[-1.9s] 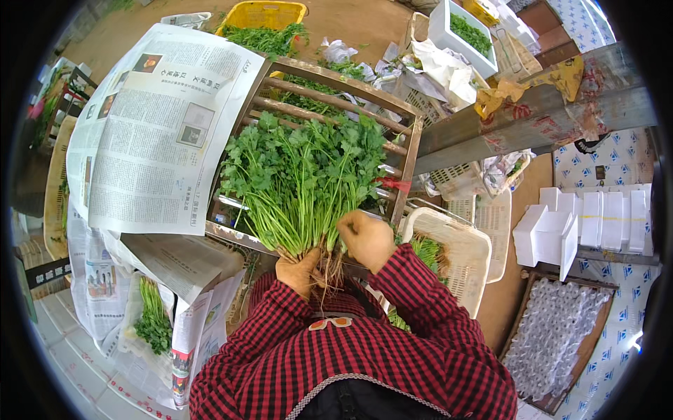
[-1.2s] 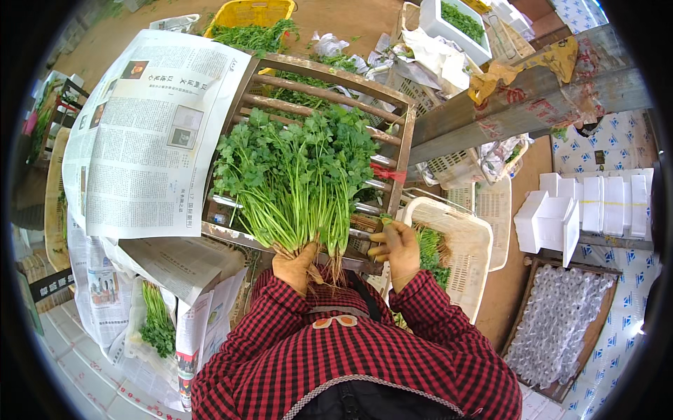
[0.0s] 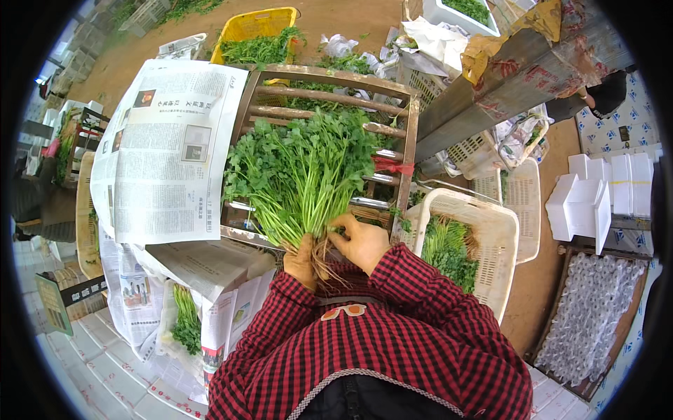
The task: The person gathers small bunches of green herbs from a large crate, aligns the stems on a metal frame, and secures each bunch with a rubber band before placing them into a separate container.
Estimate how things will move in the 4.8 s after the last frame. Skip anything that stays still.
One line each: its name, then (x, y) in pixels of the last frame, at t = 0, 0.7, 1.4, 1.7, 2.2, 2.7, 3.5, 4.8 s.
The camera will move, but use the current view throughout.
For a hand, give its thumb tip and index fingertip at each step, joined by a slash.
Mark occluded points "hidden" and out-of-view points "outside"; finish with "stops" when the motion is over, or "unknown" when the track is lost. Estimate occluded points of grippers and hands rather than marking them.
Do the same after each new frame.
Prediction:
left hand: (307, 235)/(316, 236) (321, 242)/(320, 237) (325, 242)/(321, 237) (324, 245)/(320, 234) (329, 243)/(323, 233) (335, 236)/(332, 228) (330, 237)/(335, 226) (324, 261)/(329, 247)
right hand: (333, 232)/(341, 230) (356, 209)/(357, 213) (349, 231)/(356, 231) (342, 305)/(347, 300) (336, 244)/(333, 223) (296, 238)/(281, 205) (295, 233)/(295, 223) (318, 248)/(302, 242)

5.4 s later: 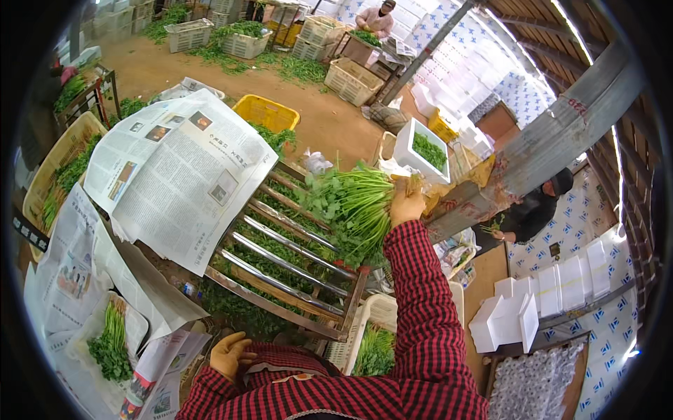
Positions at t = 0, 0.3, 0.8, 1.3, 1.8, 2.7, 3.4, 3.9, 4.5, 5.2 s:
large cilantro bunch: (352, 210) (347, 223) (327, 269) (337, 274) (298, 279) (310, 281) (310, 269) (309, 268) (309, 268) (309, 274)
left hand: (240, 342)/(242, 334) (241, 335)/(241, 323) (292, 283)/(268, 231) (236, 252)/(231, 228) (233, 284)/(239, 283) (308, 268)/(293, 225) (311, 297)/(294, 246) (310, 297)/(297, 252) (311, 295)/(296, 249) (304, 287)/(288, 244)
right hand: (401, 182)/(406, 177) (395, 199)/(397, 196) (390, 246)/(383, 240) (406, 239)/(396, 237) (349, 232)/(342, 234) (340, 237)/(345, 230) (324, 278)/(331, 263) (342, 202)/(342, 205) (362, 197)/(375, 189) (312, 258)/(313, 243)

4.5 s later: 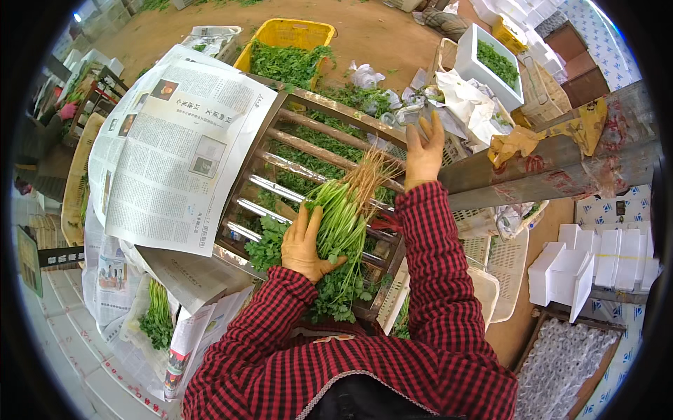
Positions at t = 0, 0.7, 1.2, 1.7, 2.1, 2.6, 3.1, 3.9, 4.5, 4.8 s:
large cilantro bunch: (336, 229) (334, 238) (335, 238) (337, 238) (338, 235) (337, 228) (347, 235) (332, 236) (197, 301) (134, 336)
left hand: (340, 260)/(317, 206) (331, 251)/(303, 205) (332, 250)/(322, 224) (334, 249)/(325, 229) (332, 250)/(328, 232) (330, 250)/(323, 228) (361, 246)/(332, 182) (349, 232)/(337, 180) (194, 293)/(205, 259) (129, 331)/(112, 304)
right hand: (406, 130)/(427, 116) (338, 217)/(340, 196) (322, 195)/(320, 188) (326, 176)/(323, 171) (334, 149)/(333, 144) (392, 185)/(400, 171) (378, 251)/(380, 233) (369, 247)/(379, 227) (380, 239)/(386, 224) (396, 238)/(399, 224)

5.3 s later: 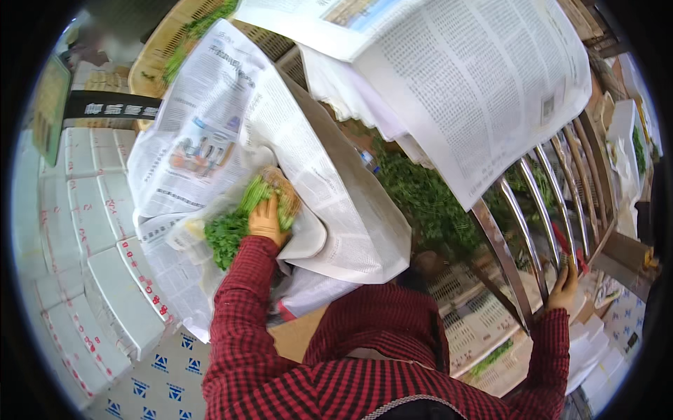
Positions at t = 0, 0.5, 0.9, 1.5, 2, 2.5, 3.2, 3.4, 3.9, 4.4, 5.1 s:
large cilantro bunch: (250, 210) hidden hidden hidden hidden hidden hidden hidden hidden (368, 286) (368, 286)
small cilantro bunch: hidden hidden hidden hidden hidden (468, 360) (497, 330) (508, 339) (529, 331) (499, 289) (463, 288)
single cilantro sprig: hidden hidden hidden hidden hidden hidden hidden hidden hidden (530, 297) (542, 313)
left hand: (288, 232)/(272, 191) (264, 195)/(268, 185) (253, 155)/(251, 146) (460, 351)/(471, 347) (457, 346)/(455, 344) (454, 352)/(452, 349) (486, 362)/(495, 358) (497, 363)/(500, 344) (524, 340)/(520, 337) (501, 302)/(510, 272) (455, 302)/(477, 282)
right hand: (566, 270)/(571, 259) (560, 266)/(568, 255) (566, 275)/(577, 265) (459, 372)/(467, 376) (457, 364)/(469, 372) (455, 361)/(454, 361) (480, 341)/(478, 338) (489, 355)/(489, 349) (500, 368)/(519, 360) (533, 353)/(538, 349) (555, 316)/(550, 310)

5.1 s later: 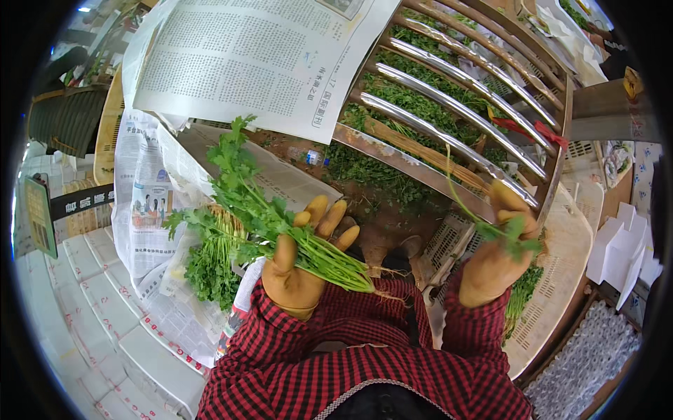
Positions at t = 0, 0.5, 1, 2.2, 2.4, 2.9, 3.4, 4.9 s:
small cilantro bunch: (276, 226) (191, 252) (191, 244) hidden hidden hidden hidden hidden
single cilantro sprig: (486, 223) (528, 194) (520, 201) hidden hidden hidden hidden hidden
left hand: (275, 244)/(302, 214) (168, 257)/(172, 248) (190, 249)/(199, 247) (444, 319)/(462, 313) (471, 335)/(485, 329) (448, 324)/(445, 316) (453, 315)/(450, 311) (471, 325)/(469, 317)
right hand: (509, 218)/(501, 213) (537, 207)/(529, 204) (528, 204)/(522, 207) (478, 325)/(483, 316) (489, 330)/(506, 329) (459, 325)/(493, 325) (466, 328)/(485, 324) (500, 352)/(497, 351)

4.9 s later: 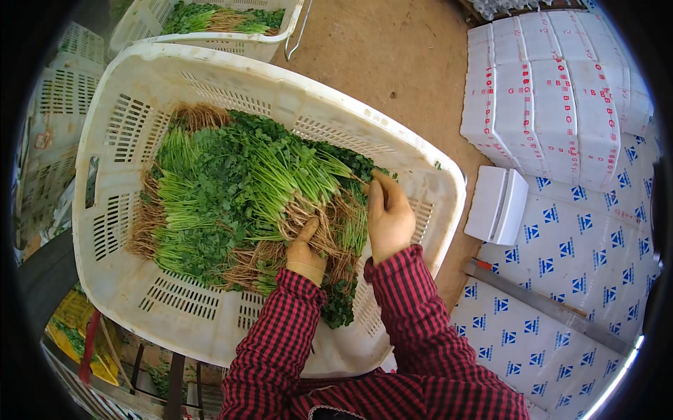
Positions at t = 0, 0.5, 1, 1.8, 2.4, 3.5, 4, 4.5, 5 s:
large cilantro bunch with thick stems: (282, 181) (287, 175) (281, 175) (236, 197) (168, 313) hidden outside stops
left hand: (320, 229)/(314, 217) (295, 220)/(316, 214) (274, 222)/(290, 215) (217, 272)/(251, 256) (193, 361)/(208, 344) outside outside/(149, 419) outside/(152, 418) outside/(155, 418)
right hand: (370, 186)/(375, 175) (317, 212)/(325, 198) (300, 255)/(304, 219) (296, 209)/(302, 187) (302, 259)/(309, 253) (140, 409)/(134, 405) (140, 398)/(137, 399) (148, 400)/(145, 402) (156, 397)/(153, 399)

